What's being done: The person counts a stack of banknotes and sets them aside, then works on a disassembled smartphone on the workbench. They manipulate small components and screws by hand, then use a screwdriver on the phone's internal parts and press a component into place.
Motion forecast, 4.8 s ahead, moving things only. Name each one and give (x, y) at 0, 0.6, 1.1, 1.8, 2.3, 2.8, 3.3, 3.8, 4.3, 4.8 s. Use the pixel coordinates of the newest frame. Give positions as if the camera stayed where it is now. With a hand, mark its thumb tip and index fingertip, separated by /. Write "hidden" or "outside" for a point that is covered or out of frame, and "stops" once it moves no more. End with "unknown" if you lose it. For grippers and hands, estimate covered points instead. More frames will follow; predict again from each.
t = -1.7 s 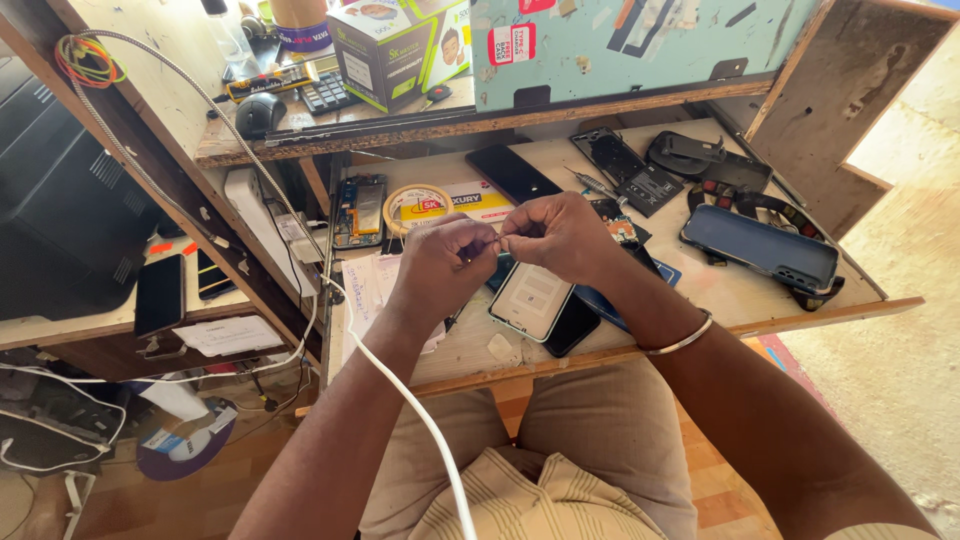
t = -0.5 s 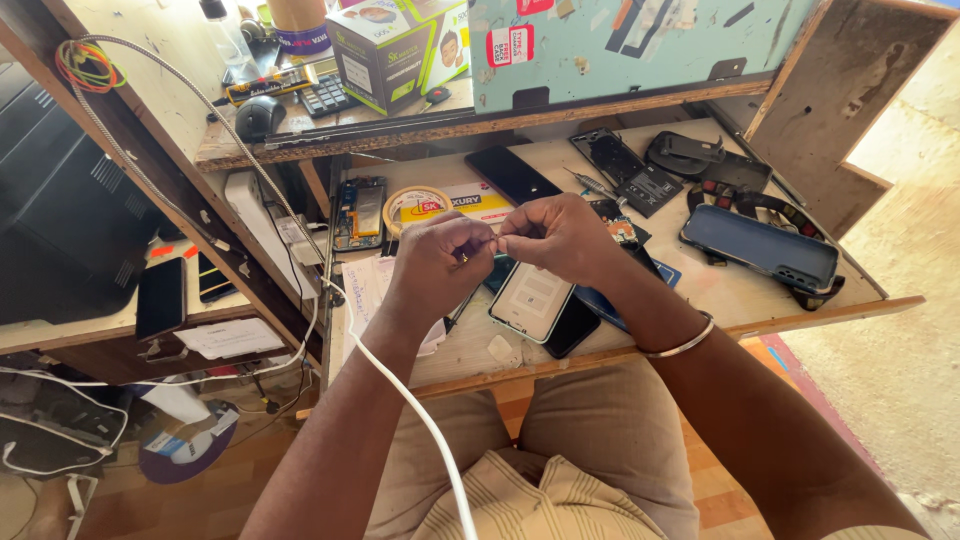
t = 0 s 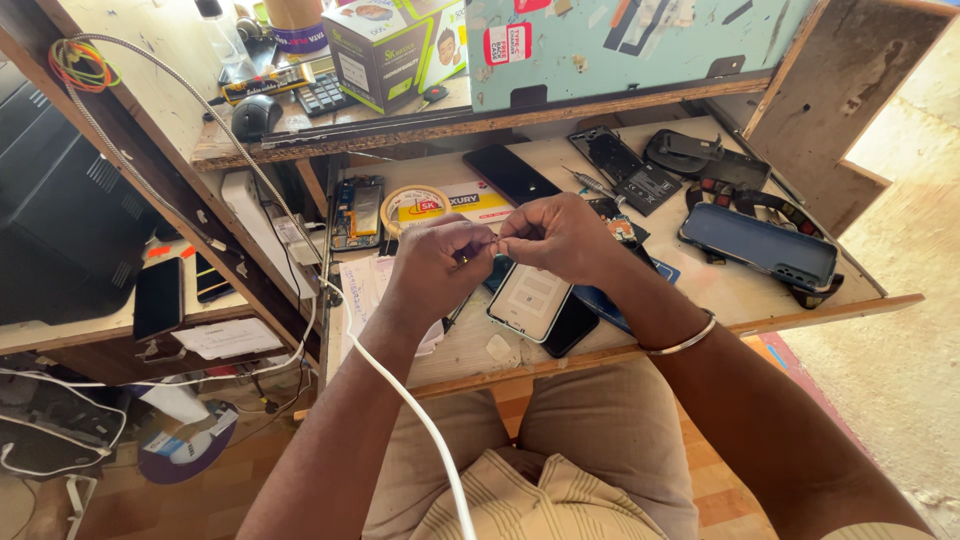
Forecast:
opened smartphone with exposed battery: (453, 314) (453, 314) (453, 314) (453, 314) (453, 314) (453, 314) (453, 314) (453, 314) (477, 266) (482, 256)
tiny phone component: (497, 239) (499, 242) (497, 241) (499, 238) (494, 231) (494, 231) (511, 214) hidden hidden hidden
left hand: (494, 253)/(492, 242) (497, 256)/(497, 245) (495, 257)/(495, 245) (495, 250)/(495, 241) (483, 234)/(484, 230) (489, 240)/(487, 233) (468, 225)/(464, 218) (474, 291)/(431, 242) (480, 297)/(434, 235) (476, 274)/(433, 222)
right hand: (502, 249)/(503, 247) (506, 252)/(505, 250) (503, 251)/(502, 249) (504, 245)/(504, 244) (511, 230)/(517, 229) (506, 240)/(498, 226) (519, 218)/(520, 215) (507, 240)/(510, 233) (503, 262)/(503, 253) (510, 256)/(512, 247)

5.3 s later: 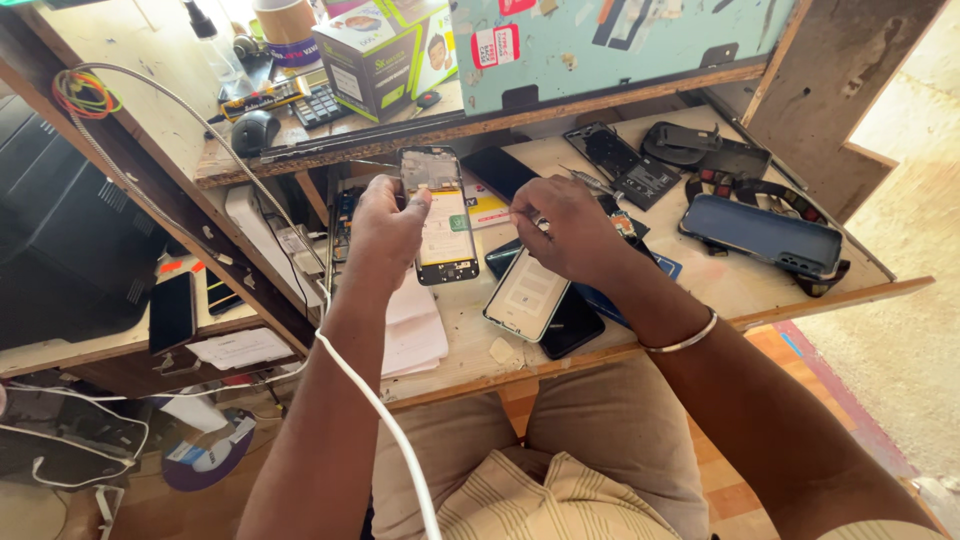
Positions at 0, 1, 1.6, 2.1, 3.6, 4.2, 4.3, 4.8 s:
opened smartphone with exposed battery: (439, 216) (445, 277) (457, 278) (416, 241) (429, 274) (428, 262) (425, 256) (377, 268)
tiny phone component: hidden hidden (508, 213) (504, 219) (489, 256) hidden hidden hidden
left hand: (433, 190)/(423, 192) (477, 231)/(481, 238) (486, 270)/(475, 220) (457, 257)/(450, 204) (477, 275)/(466, 220) (474, 269)/(466, 232) (473, 267)/(460, 235) (455, 263)/(433, 241)
right hand: (516, 220)/(521, 212) (501, 235)/(505, 199) (511, 212)/(511, 209) (511, 231)/(509, 228) (497, 256)/(503, 251) (489, 253)/(508, 211) (492, 244)/(502, 193) (501, 246)/(505, 198)

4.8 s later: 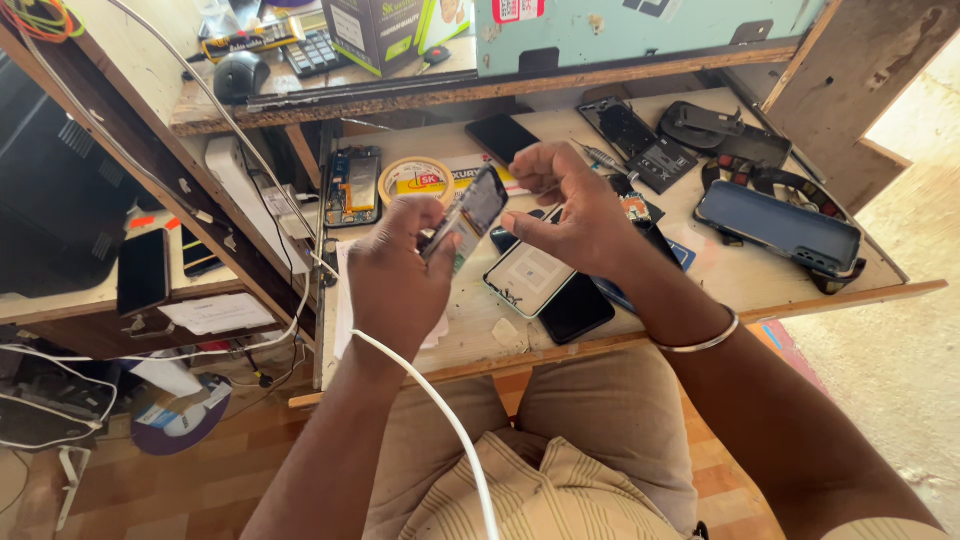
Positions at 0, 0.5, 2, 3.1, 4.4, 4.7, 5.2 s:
opened smartphone with exposed battery: (466, 222) (457, 223) (469, 234) (473, 234) (474, 235) stops
white phone back cover: (535, 270) (547, 260) (568, 258) (554, 270) (588, 267) (589, 267) (587, 276)
left hand: (459, 236)/(438, 212) (448, 236)/(427, 218) (459, 249)/(441, 230) (465, 246)/(447, 229) stops
right hand: (508, 222)/(516, 170) (519, 298)/(508, 286) (524, 298)/(520, 296) (531, 292)/(525, 287) (535, 287)/(534, 282) (533, 283)/(533, 276) (542, 278)/(536, 270)

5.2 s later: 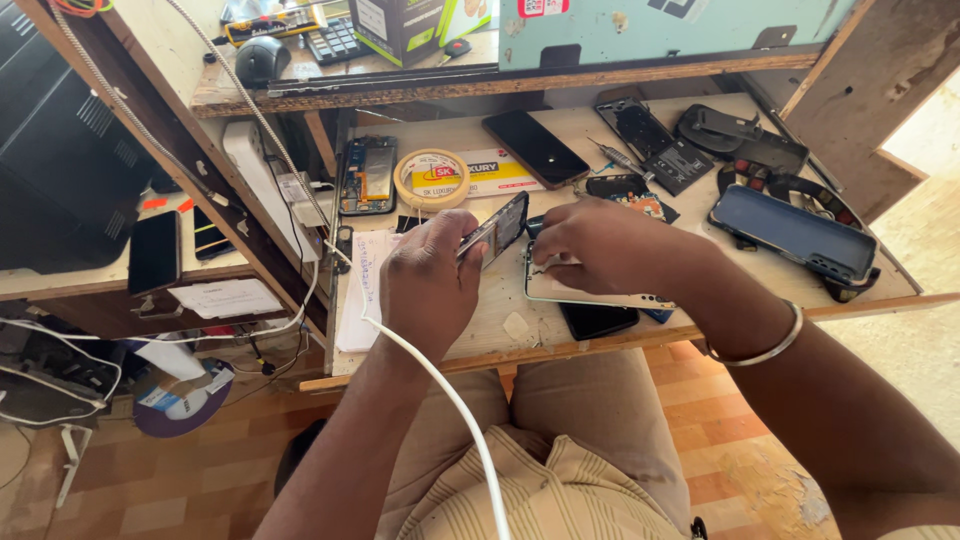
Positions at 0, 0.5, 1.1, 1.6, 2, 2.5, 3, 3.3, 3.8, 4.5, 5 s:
left hand: (484, 245)/(469, 224) (483, 245)/(468, 225) (481, 245)/(468, 223) (484, 246)/(471, 223) (483, 245)/(471, 222) (484, 248)/(478, 224) (479, 252)/(494, 227) (482, 253)/(496, 232) (483, 252)/(494, 226) (479, 251)/(492, 225) (482, 249)/(473, 220)
right hand: (555, 276)/(548, 268) (539, 281)/(539, 276) (534, 222)/(539, 211) (508, 234)/(506, 214) (508, 232)/(499, 216) (501, 222)/(496, 214) (502, 226)/(500, 204) (504, 224)/(499, 215) (500, 227)/(506, 215) (509, 233)/(501, 221) (514, 232)/(506, 226)

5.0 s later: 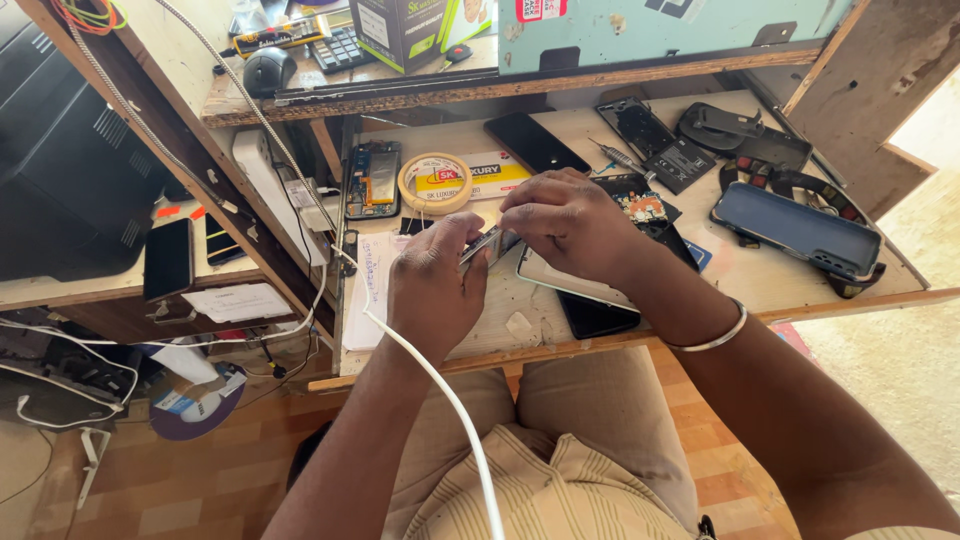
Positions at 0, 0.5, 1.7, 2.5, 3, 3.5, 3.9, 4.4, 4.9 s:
opened smartphone with exposed battery: (489, 246) (490, 246) (490, 249) (499, 234) (489, 238) (501, 233) (508, 237) stops
left hand: (484, 250)/(475, 222) (484, 249)/(478, 229) (482, 249)/(478, 233) (481, 241)/(467, 217) (457, 226)/(470, 217) (453, 230)/(471, 228) (477, 251)/(487, 246) stops
right hand: (516, 233)/(507, 227) (513, 236)/(507, 228) (517, 238)/(503, 227) (523, 227)/(511, 175) (517, 227)/(508, 160) (510, 240)/(499, 172) (504, 258)/(498, 153) (503, 248)/(499, 158) (507, 244)/(497, 161)

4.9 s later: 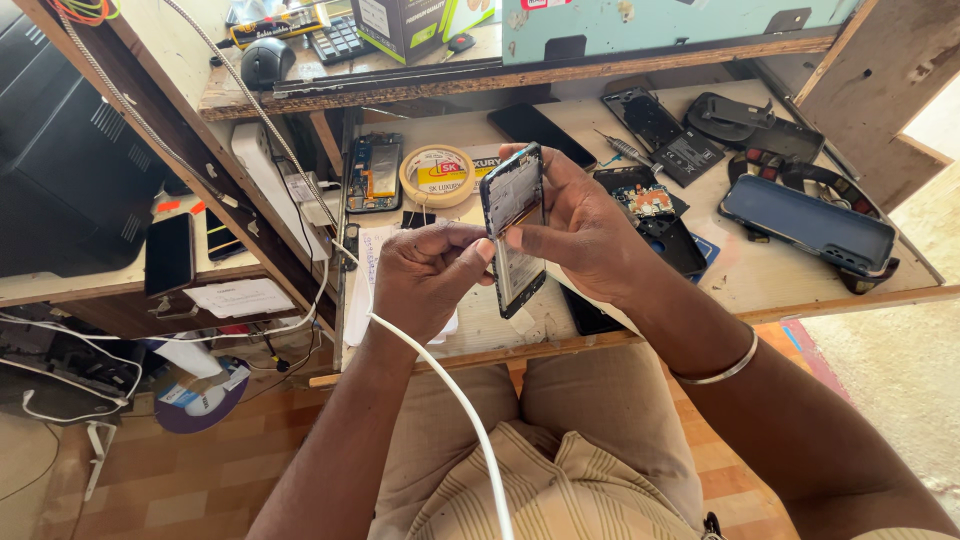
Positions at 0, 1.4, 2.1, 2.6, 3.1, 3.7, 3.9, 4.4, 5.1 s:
opened smartphone with exposed battery: (514, 231) (521, 234) (519, 239) (517, 244) (514, 245) (511, 246) (508, 249) (481, 234) (418, 219)
left hand: (485, 249)/(492, 239) (488, 253)/(493, 243) (476, 243)/(490, 235) (469, 240)/(485, 235) (473, 239)/(478, 244) (475, 238)/(473, 244) (469, 237)/(470, 246) (438, 223)/(440, 218) (372, 220)/(375, 211)
right hand: (512, 238)/(502, 154) (510, 236)/(502, 194) (514, 251)/(498, 183) (511, 257)/(500, 195) (509, 255)/(497, 199) (510, 257)/(497, 205) (506, 260)/(488, 199) (521, 216)/(518, 145) (708, 193)/(718, 168)

